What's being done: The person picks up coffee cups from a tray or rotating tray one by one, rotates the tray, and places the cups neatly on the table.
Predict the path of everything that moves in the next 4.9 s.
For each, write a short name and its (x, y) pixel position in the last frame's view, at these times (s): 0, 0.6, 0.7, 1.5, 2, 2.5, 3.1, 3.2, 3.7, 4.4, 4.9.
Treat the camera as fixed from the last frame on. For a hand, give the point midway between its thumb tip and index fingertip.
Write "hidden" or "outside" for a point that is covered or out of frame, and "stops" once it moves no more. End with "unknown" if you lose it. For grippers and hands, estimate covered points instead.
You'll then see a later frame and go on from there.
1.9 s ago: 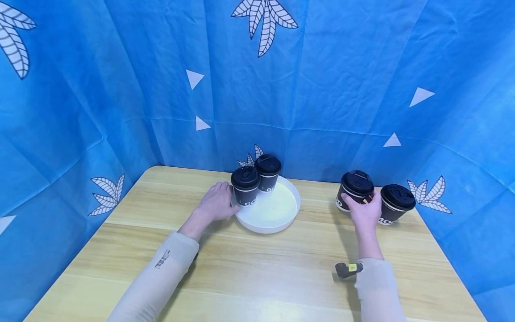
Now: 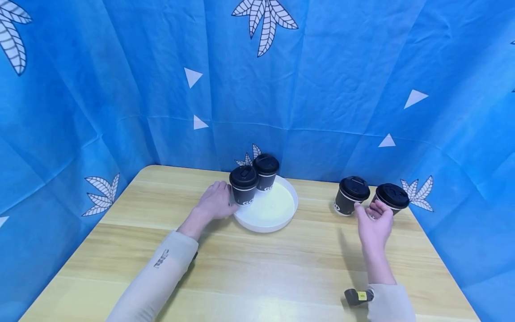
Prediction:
black lidded coffee cup: (266, 172) (266, 172) (266, 172) (266, 172) (266, 172) (267, 172) (270, 173) (270, 173) (272, 173) (274, 174) (277, 176)
right hand: (364, 202) (329, 186) (323, 186) (296, 192) (296, 196) (296, 198) (295, 202) (295, 203) (297, 196) (296, 197) (296, 201)

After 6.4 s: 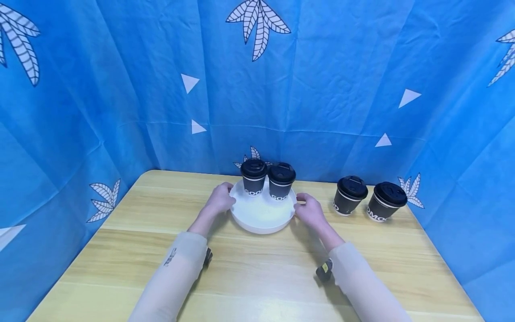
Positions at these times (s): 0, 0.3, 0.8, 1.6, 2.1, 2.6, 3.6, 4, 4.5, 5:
black lidded coffee cup: (281, 181) (281, 181) (283, 184) (284, 187) (285, 188) (285, 190) stops
black lidded coffee cup: (253, 177) (255, 177) (257, 177) (260, 176) (262, 176) (263, 175) (268, 176) stops

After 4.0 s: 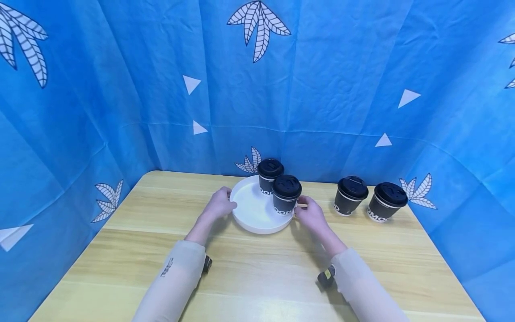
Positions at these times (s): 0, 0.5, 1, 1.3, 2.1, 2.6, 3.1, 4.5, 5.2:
black lidded coffee cup: (286, 194) (286, 194) (286, 194) (286, 194) (286, 194) (286, 194) (286, 193) (299, 187) (314, 192)
right hand: (295, 204) (295, 203) (296, 199) (292, 198) (285, 196) (285, 195) (285, 195) (297, 188) (311, 193)

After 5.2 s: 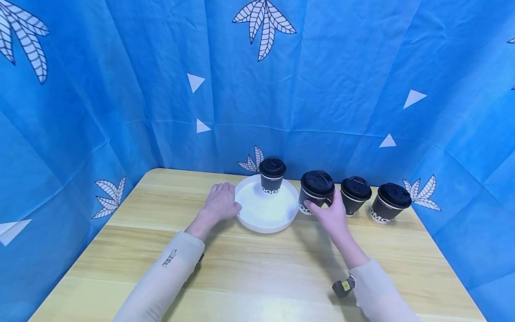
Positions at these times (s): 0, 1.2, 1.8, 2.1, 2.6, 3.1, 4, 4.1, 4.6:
black lidded coffee cup: (316, 192) (340, 207) (353, 207) (360, 209) (372, 213) (386, 218) (401, 226) (402, 227) (407, 230)
right hand: (313, 193) (340, 209) (355, 211) (362, 213) (374, 217) (387, 220) (405, 229) (407, 230) (411, 232)

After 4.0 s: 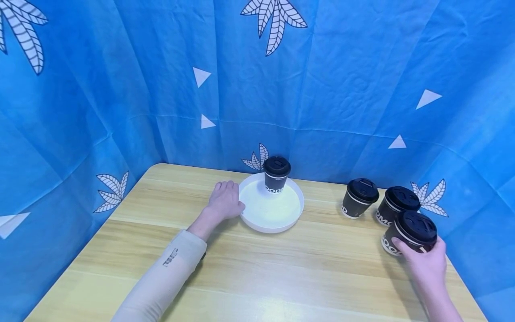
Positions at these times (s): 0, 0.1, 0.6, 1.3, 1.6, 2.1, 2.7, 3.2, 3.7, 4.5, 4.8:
right hand: (412, 235) (413, 236) (417, 238) (423, 234) (429, 229) (428, 214) (394, 188) (346, 179) (320, 183) (301, 199) (301, 200)

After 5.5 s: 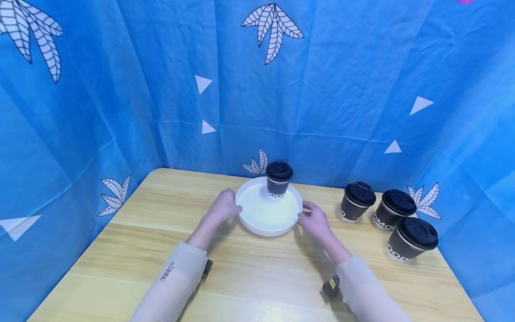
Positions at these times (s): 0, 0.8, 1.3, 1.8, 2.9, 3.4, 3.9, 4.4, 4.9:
black lidded coffee cup: (278, 180) (282, 181) (284, 182) (285, 184) (289, 187) (290, 189) (290, 191) stops

